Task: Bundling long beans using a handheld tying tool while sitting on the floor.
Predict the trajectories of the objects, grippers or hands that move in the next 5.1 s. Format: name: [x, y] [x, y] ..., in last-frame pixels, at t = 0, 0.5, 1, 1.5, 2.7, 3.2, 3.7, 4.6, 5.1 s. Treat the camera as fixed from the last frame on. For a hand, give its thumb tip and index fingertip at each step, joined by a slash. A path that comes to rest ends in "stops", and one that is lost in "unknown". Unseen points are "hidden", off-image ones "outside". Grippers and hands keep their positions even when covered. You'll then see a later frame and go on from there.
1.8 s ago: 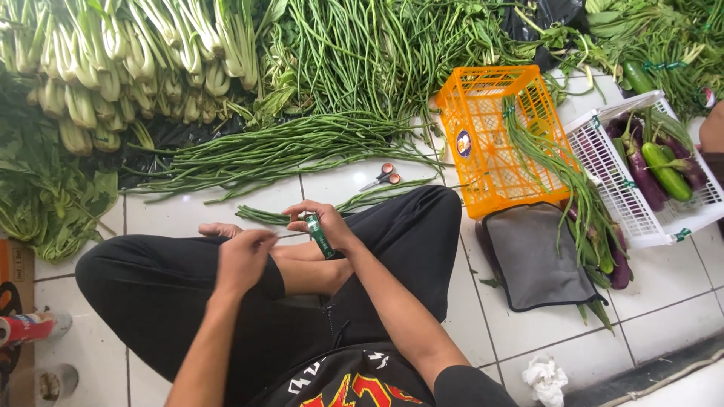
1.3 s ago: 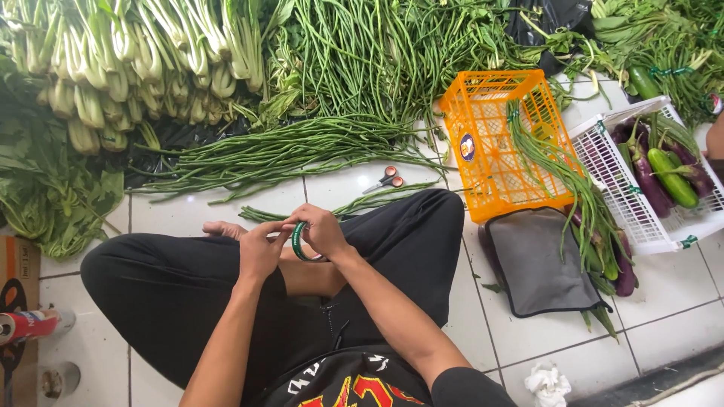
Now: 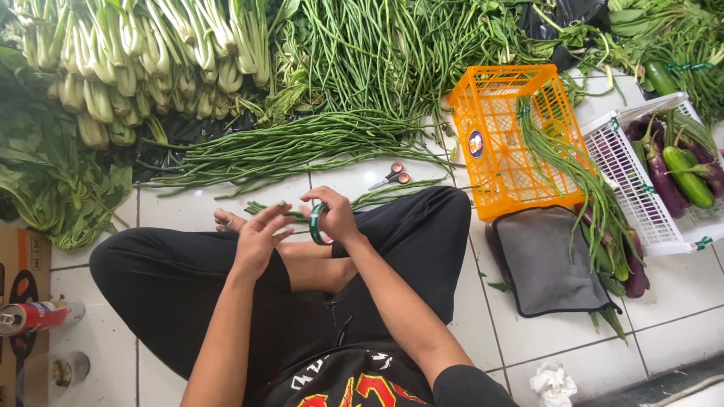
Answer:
green tape roll: [320, 224] [313, 228] [312, 230] [311, 238] [320, 226] [319, 227] [315, 218] [308, 196] [311, 200]
left hand: [281, 220]/[283, 202] [291, 233]/[290, 205] [279, 217]/[284, 205] [277, 218]/[271, 212] unknown
right hand: [297, 209]/[301, 199] [294, 210]/[294, 206] [291, 210]/[292, 208] [283, 225]/[285, 216] [301, 209]/[306, 206] [303, 209]/[307, 206] [319, 209]/[316, 199] [306, 212]/[312, 185] [310, 204]/[309, 184]

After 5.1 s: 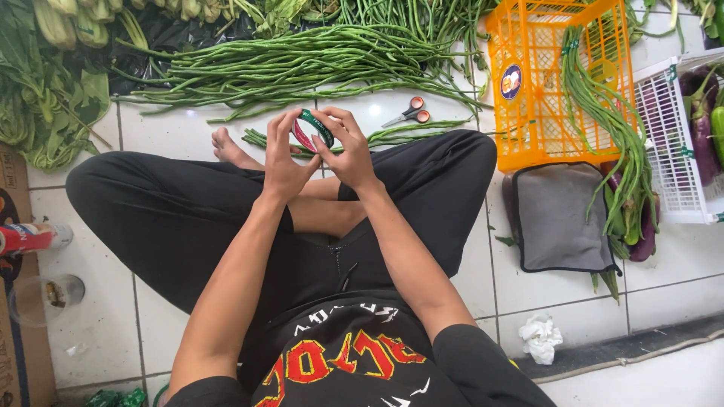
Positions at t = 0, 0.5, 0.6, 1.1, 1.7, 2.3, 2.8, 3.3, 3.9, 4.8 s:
green tape roll: [312, 131] [319, 128] [316, 128] [322, 129] [319, 128] [317, 131] [311, 136] [307, 127] [313, 146] [300, 146]
left hand: [318, 151]/[297, 105] [326, 154]/[298, 112] [322, 150]/[300, 117] [306, 131]/[305, 123] [300, 129]/[301, 122] [317, 148]/[299, 109] [320, 153]/[296, 104] [317, 150]/[306, 121] [303, 137]/[307, 135] [296, 143]/[292, 124]
right hand: [311, 136]/[311, 110] [320, 139]/[328, 102] [322, 140]/[329, 103] [339, 124]/[338, 121] [344, 119]/[333, 128] [341, 122]/[326, 155] [324, 136]/[318, 166] [328, 134]/[328, 126] [317, 141]/[316, 132] [303, 147]/[313, 131]

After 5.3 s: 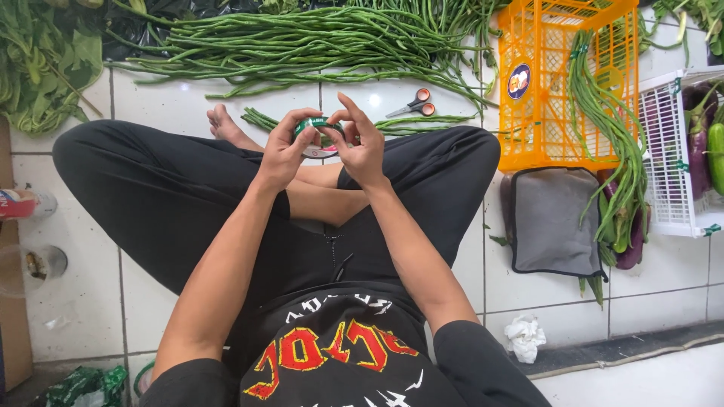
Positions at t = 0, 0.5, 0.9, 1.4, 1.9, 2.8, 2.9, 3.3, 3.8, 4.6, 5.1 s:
green tape roll: [318, 135] [318, 131] [317, 132] [317, 131] [315, 131] [318, 135] [318, 138] [320, 146] [320, 146] [329, 133] [335, 137]
left hand: [313, 127]/[318, 111] [313, 126]/[314, 114] [315, 127]/[314, 116] [316, 127]/[316, 117] [314, 127]/[315, 116] [312, 118]/[317, 116] [311, 116]/[319, 117] [311, 112]/[327, 119] [316, 121]/[325, 113] [338, 150]/[320, 119] [344, 155]/[320, 98]
right hand: [324, 127]/[341, 93] [323, 125]/[335, 94] [322, 127]/[329, 102] [325, 127]/[337, 95] [325, 128]/[335, 95] [327, 132]/[331, 102] [328, 131]/[331, 104] [339, 117]/[336, 101] [331, 125]/[329, 124] [342, 110]/[342, 115] [366, 80]/[368, 72]

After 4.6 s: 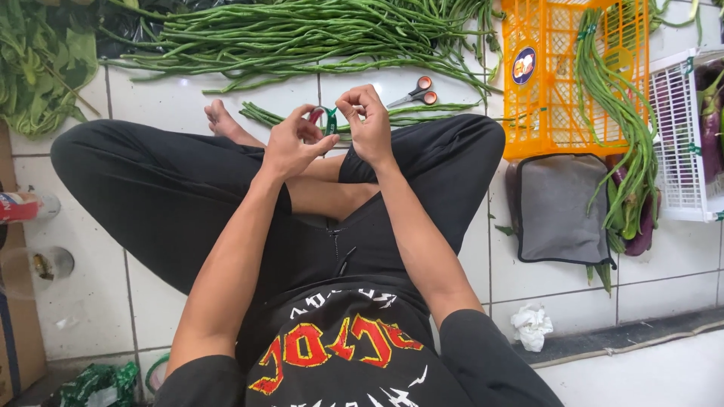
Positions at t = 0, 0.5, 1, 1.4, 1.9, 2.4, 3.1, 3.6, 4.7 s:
left hand: [335, 142]/[316, 111] [340, 147]/[313, 89] [337, 145]/[307, 85] [335, 144]/[314, 85] [337, 145]/[327, 99] [337, 142]/[326, 113] [341, 147]/[324, 116] [343, 151]/[331, 114] [340, 152]/[331, 110]
right hand: [336, 100]/[337, 106] [359, 68]/[362, 60] [330, 111]/[332, 101] [326, 112]/[327, 103] [332, 103]/[333, 106] [331, 103]/[333, 108] [329, 104]/[332, 107] [333, 101]/[336, 104] [406, 88]/[396, 78]

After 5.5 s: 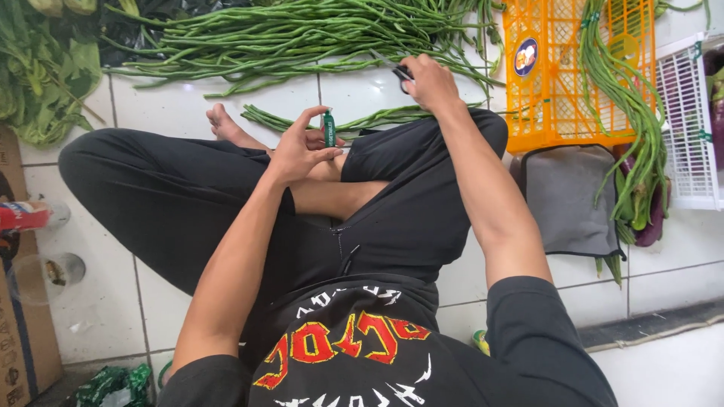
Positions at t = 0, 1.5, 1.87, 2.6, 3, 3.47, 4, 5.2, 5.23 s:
green tape roll: [329, 130] [329, 132] [329, 132] [328, 131] [324, 125] [318, 119] [321, 132] [327, 145] [327, 146]
scissors with orange and black handles: [404, 75] [360, 124] [362, 125] [365, 122] [374, 102] [337, 122] [327, 132] [345, 122] [344, 121]
left hand: [337, 155]/[329, 111] [335, 155]/[331, 108] [335, 155]/[332, 108] [336, 155]/[322, 105] [333, 149]/[318, 105] [331, 131]/[313, 103] [305, 115]/[307, 113] [317, 124]/[315, 123] [317, 124]/[315, 124]
right hand: [407, 84]/[403, 66] [371, 143]/[366, 116] [375, 139]/[366, 117] [376, 134]/[367, 111] [354, 115]/[359, 94] [325, 134]/[333, 113] [327, 144]/[329, 127] [374, 148]/[365, 113] [373, 148]/[364, 113]

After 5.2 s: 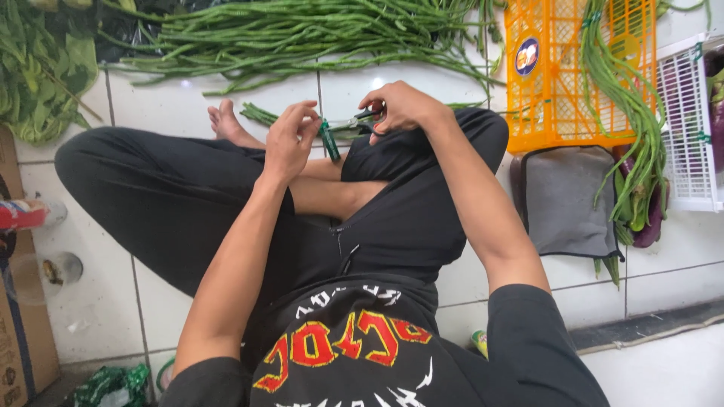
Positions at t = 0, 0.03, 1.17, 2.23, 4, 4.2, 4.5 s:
green tape roll: [329, 141] [329, 142] [330, 135] [342, 125] [338, 123] [340, 108] [330, 101]
scissors with orange and black handles: [359, 121] [358, 121] [366, 107] [360, 113] [355, 114] [363, 107] [360, 107]
left hand: [319, 119]/[318, 119] [320, 120]/[318, 120] [316, 116]/[313, 112] [160, 334]/[156, 340] unknown
right hand: [376, 145]/[367, 109] [376, 144]/[366, 109] [382, 115]/[375, 104] [339, 134]/[348, 114] [335, 133]/[343, 113] [336, 124]/[348, 103] [338, 120]/[348, 102]

